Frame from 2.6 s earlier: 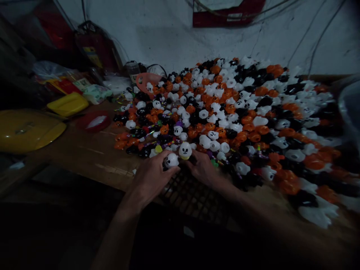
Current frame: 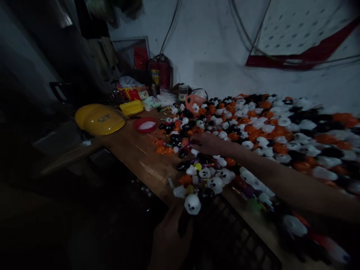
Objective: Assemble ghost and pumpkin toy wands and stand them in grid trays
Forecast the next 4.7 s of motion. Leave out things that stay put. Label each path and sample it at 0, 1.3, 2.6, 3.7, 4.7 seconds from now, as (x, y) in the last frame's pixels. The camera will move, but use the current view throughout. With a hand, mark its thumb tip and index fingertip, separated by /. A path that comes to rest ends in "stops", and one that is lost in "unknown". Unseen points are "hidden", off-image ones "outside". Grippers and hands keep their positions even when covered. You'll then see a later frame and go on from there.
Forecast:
white ghost wand: (192, 204) (201, 191) stops
black-headed toy wand: hidden (233, 200) (220, 192) (217, 188) (217, 188)
black-headed toy wand: hidden hidden (201, 215) (201, 211) (200, 206)
black-headed toy wand: hidden hidden hidden (228, 142) (236, 202)
left hand: (187, 217)/(187, 200) (201, 204)/(198, 202) (204, 220)/(202, 201) (198, 215)/(194, 201) (210, 213)/(196, 203)
right hand: (194, 147)/(192, 147) (231, 226)/(224, 220) (228, 219)/(223, 213) (234, 147)/(229, 153) (238, 224)/(238, 220)

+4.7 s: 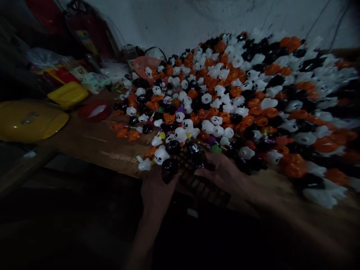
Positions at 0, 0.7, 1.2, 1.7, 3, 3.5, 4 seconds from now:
left hand: (178, 171)/(166, 168) (176, 172)/(167, 167) (175, 171)/(168, 168) (173, 181)/(167, 167) (178, 174)/(164, 155) (185, 154)/(185, 143) (122, 138)/(126, 134)
right hand: (197, 171)/(198, 167) (186, 163)/(183, 162) (186, 165)/(188, 169) (189, 164)/(187, 164) (187, 167)/(183, 161) (185, 163)/(178, 157) unknown

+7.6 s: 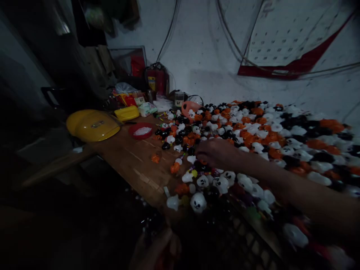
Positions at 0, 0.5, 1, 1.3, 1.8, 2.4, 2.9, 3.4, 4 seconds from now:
orange pumpkin wand: hidden hidden (256, 177) (262, 197) (233, 193) (231, 198) (230, 192) (242, 197) (242, 197)
black wand with red collar: hidden hidden outside (232, 260) (225, 248) (226, 252) (237, 252) (253, 266) (257, 191)
right hand: (201, 157)/(196, 159) (184, 151)/(179, 151) (278, 209)/(276, 210) (255, 218)/(249, 214) (232, 209)/(228, 206) (229, 208)/(224, 203) (228, 211)/(221, 204) outside (246, 203)/(242, 199)

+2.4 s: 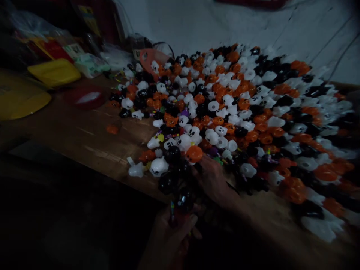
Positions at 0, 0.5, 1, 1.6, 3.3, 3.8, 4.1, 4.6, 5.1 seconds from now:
orange pumpkin wand: (194, 154) (194, 149) (205, 152) stops
black wand with red collar: (184, 202) (189, 199) (198, 206) (217, 142) (220, 140) (215, 147) (215, 148) (213, 145) (220, 149)
orange pumpkin wand: (181, 263) outside outside (189, 251) hidden hidden hidden outside outside
left hand: (197, 210)/(195, 206) (202, 232)/(205, 209) (213, 238)/(203, 202) (199, 203)/(196, 191) unknown
right hand: (193, 163)/(188, 160) (192, 166)/(186, 161) (216, 247)/(205, 240) (209, 156)/(205, 152) (211, 153)/(209, 153) (209, 158)/(206, 156) (210, 157)/(206, 153) (209, 157)/(205, 154) (219, 261)/(196, 258)

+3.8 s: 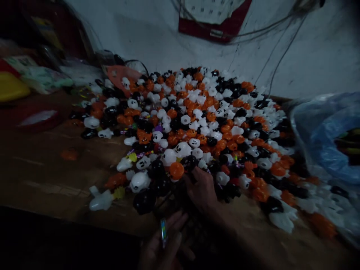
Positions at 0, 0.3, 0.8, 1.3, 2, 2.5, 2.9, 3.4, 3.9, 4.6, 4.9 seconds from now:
orange pumpkin wand: hidden hidden outside outside (155, 245) (175, 214) (184, 198) (185, 203) (182, 205) (180, 207) (191, 213)
black grid tray: (183, 206) (183, 206) (183, 206) (183, 206) (183, 206) (189, 199) (185, 216) (190, 220) (189, 221) (182, 208) (179, 203)
right hand: (185, 175)/(183, 173) (185, 174)/(182, 170) (185, 174)/(182, 171) outside (182, 250)/(175, 252) (189, 246)/(185, 238) (174, 225)/(173, 217) (170, 226)/(172, 223) (169, 230)/(170, 224) (164, 228)/(170, 214) (173, 222)/(179, 209)

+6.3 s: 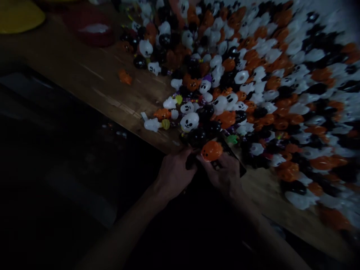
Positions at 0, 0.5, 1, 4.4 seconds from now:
orange pumpkin wand: (211, 151) (211, 149) (208, 148) (229, 141)
black grid tray: (217, 159) (226, 156) (222, 155) (222, 155)
toy wand with green piece: (232, 140) (232, 140) (232, 140) (274, 103)
left hand: (192, 162)/(198, 152) (197, 166)/(198, 157) (204, 156)/(202, 153) (210, 31)/(211, 16)
right hand: (201, 157)/(202, 158) (202, 161)/(200, 155) (202, 162)/(196, 161) (280, 87)/(290, 54)

